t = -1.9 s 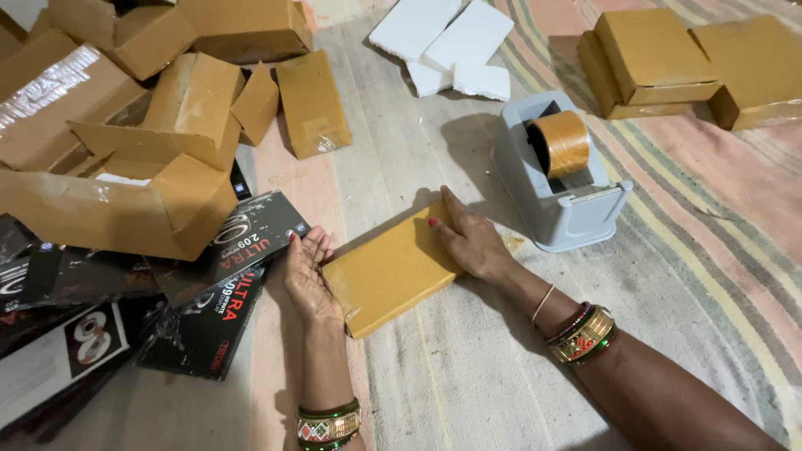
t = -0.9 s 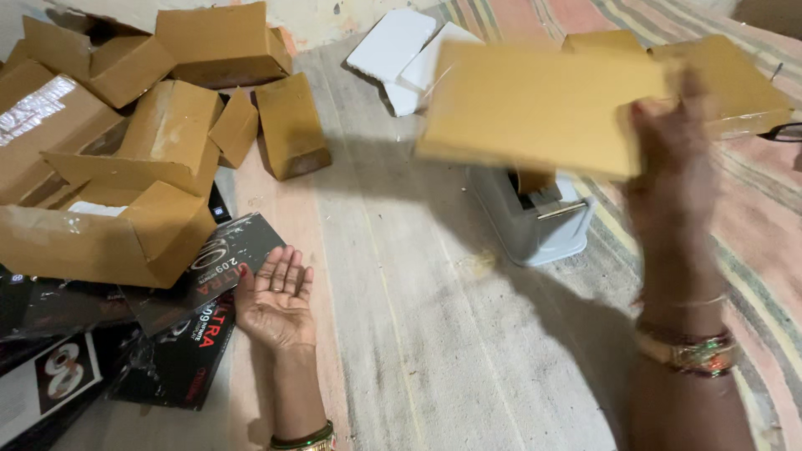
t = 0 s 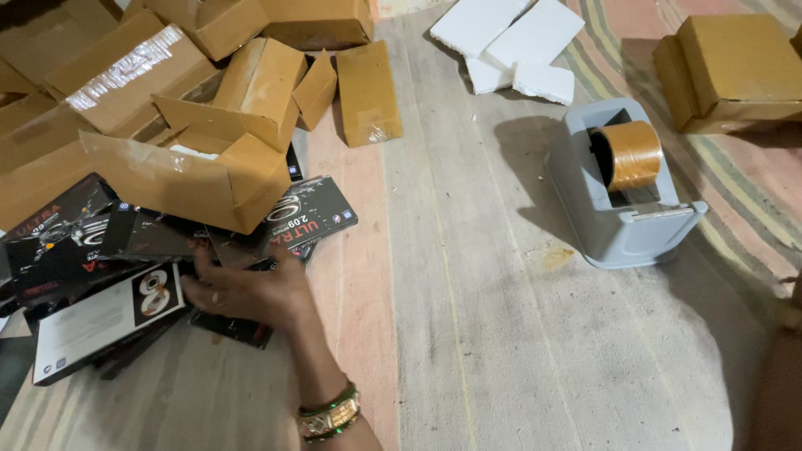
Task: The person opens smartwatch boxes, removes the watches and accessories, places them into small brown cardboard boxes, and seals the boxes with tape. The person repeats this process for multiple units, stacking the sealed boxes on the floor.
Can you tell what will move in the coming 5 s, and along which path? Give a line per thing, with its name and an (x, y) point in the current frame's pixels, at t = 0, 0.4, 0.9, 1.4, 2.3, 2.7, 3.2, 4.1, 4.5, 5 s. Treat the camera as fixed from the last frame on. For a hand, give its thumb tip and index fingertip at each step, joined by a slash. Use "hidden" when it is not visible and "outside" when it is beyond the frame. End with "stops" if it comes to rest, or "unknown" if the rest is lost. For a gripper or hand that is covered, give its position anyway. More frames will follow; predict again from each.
small brown carton with flaps: (194, 169) (194, 169) (194, 169) (301, 192) (442, 231) (441, 236) (448, 228) (457, 229) stops
black Ultra smartwatch box: (286, 223) (295, 220) (445, 270) (512, 199) (553, 102) (488, 148) (463, 147) (462, 215) (457, 218) (477, 200)
left hand: (265, 243)/(205, 253) (271, 228)/(221, 233) (374, 228)/(370, 215) (322, 224)/(275, 210) (503, 268)/(503, 258) (410, 233)/(395, 207) (391, 247)/(374, 194) (373, 248)/(366, 207) (380, 243)/(372, 207) (385, 227)/(378, 207)
right hand: (608, 196)/(609, 190) (726, 119)/(731, 106) (480, 315)/(471, 241) (553, 229)/(488, 213) (592, 149)/(492, 122) (471, 208)/(478, 125) (461, 236)/(450, 114) (471, 256)/(433, 227) (492, 224)/(491, 203) (495, 174)/(499, 182)

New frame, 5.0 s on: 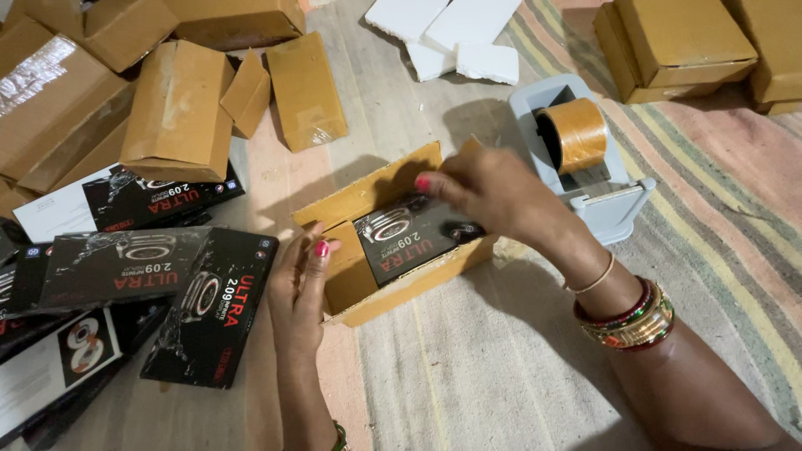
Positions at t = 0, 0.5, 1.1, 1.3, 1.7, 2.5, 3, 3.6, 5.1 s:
left hand: (326, 246)/(319, 223) (312, 254)/(317, 227) (360, 260)/(291, 209) (360, 261)/(316, 233) (361, 263)/(340, 248) (433, 288)/(411, 227) (434, 289)/(412, 232) (436, 289)/(414, 232) (416, 288)/(376, 224)
right hand: (436, 176)/(444, 182) (433, 184)/(442, 189) (440, 216)/(443, 133) (447, 216)/(443, 169) (452, 223)/(449, 198) (603, 167)/(636, 146) (658, 171)/(652, 156) (661, 162)/(662, 162) (446, 210)/(437, 205)

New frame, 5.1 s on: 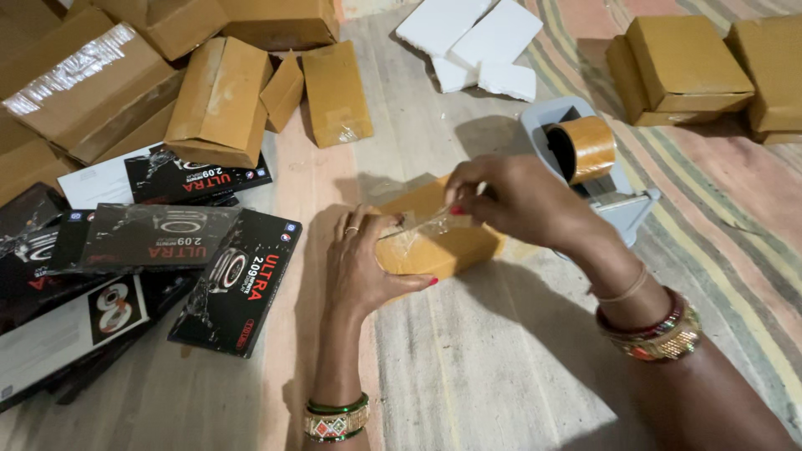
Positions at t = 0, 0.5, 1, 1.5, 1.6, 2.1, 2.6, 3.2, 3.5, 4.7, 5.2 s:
small brown carton with flaps: (429, 236) (418, 233) (423, 237) (415, 236) (414, 236) (422, 240) (416, 241) (432, 251) (433, 299) (703, 141) (679, 80)
left hand: (428, 280)/(394, 219) (426, 281)/(391, 227) (427, 282)/(374, 220) (431, 286)/(342, 197) (431, 287)/(343, 198) (387, 236)/(321, 206) (355, 231)/(326, 224) (263, 238)/(287, 210) (334, 224)/(338, 221) (309, 242)/(328, 231) (297, 239)/(286, 236)
right hand: (463, 206)/(455, 201) (431, 232)/(425, 152) (392, 221)/(411, 164) (387, 191)/(408, 145) (406, 179)/(433, 135) (357, 236)/(352, 187) (445, 186)/(467, 196) (477, 168)/(462, 164) (427, 230)/(429, 189) outside/(785, 118) unknown

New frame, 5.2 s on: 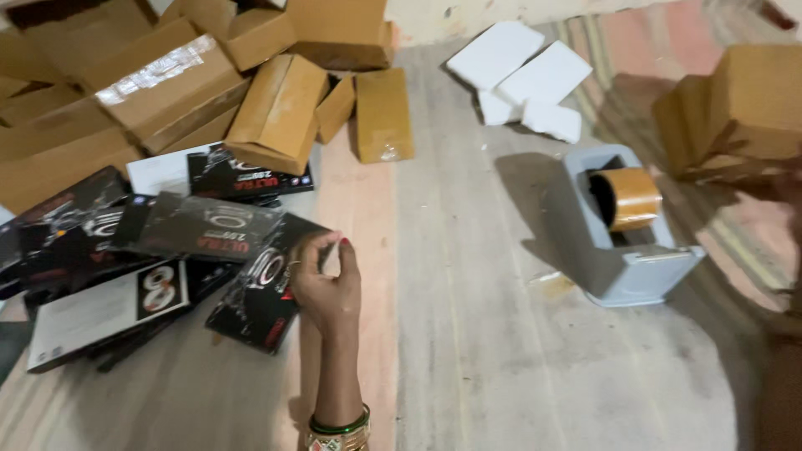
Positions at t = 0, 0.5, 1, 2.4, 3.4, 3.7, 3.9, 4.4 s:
small brown carton with flaps: (736, 150) (718, 104) stops
black Ultra smartwatch box: (266, 286) (312, 271) (428, 262) (505, 226) (533, 191) stops
white plastic tray: hidden hidden hidden (433, 269) (345, 250) (383, 254) (405, 255) (390, 243)
white charging cable: hidden hidden hidden (424, 286) (456, 288) (471, 267) (478, 228) (390, 263)
smartwatch body: hidden hidden hidden (413, 221) (431, 230) stops
left hand: (340, 244)/(331, 240) (311, 278)/(290, 282) (424, 268)/(431, 268) (407, 261)/(405, 251) (315, 252)/(297, 227) (350, 251)/(342, 225) (376, 253)/(364, 226) (358, 244)/(356, 221)

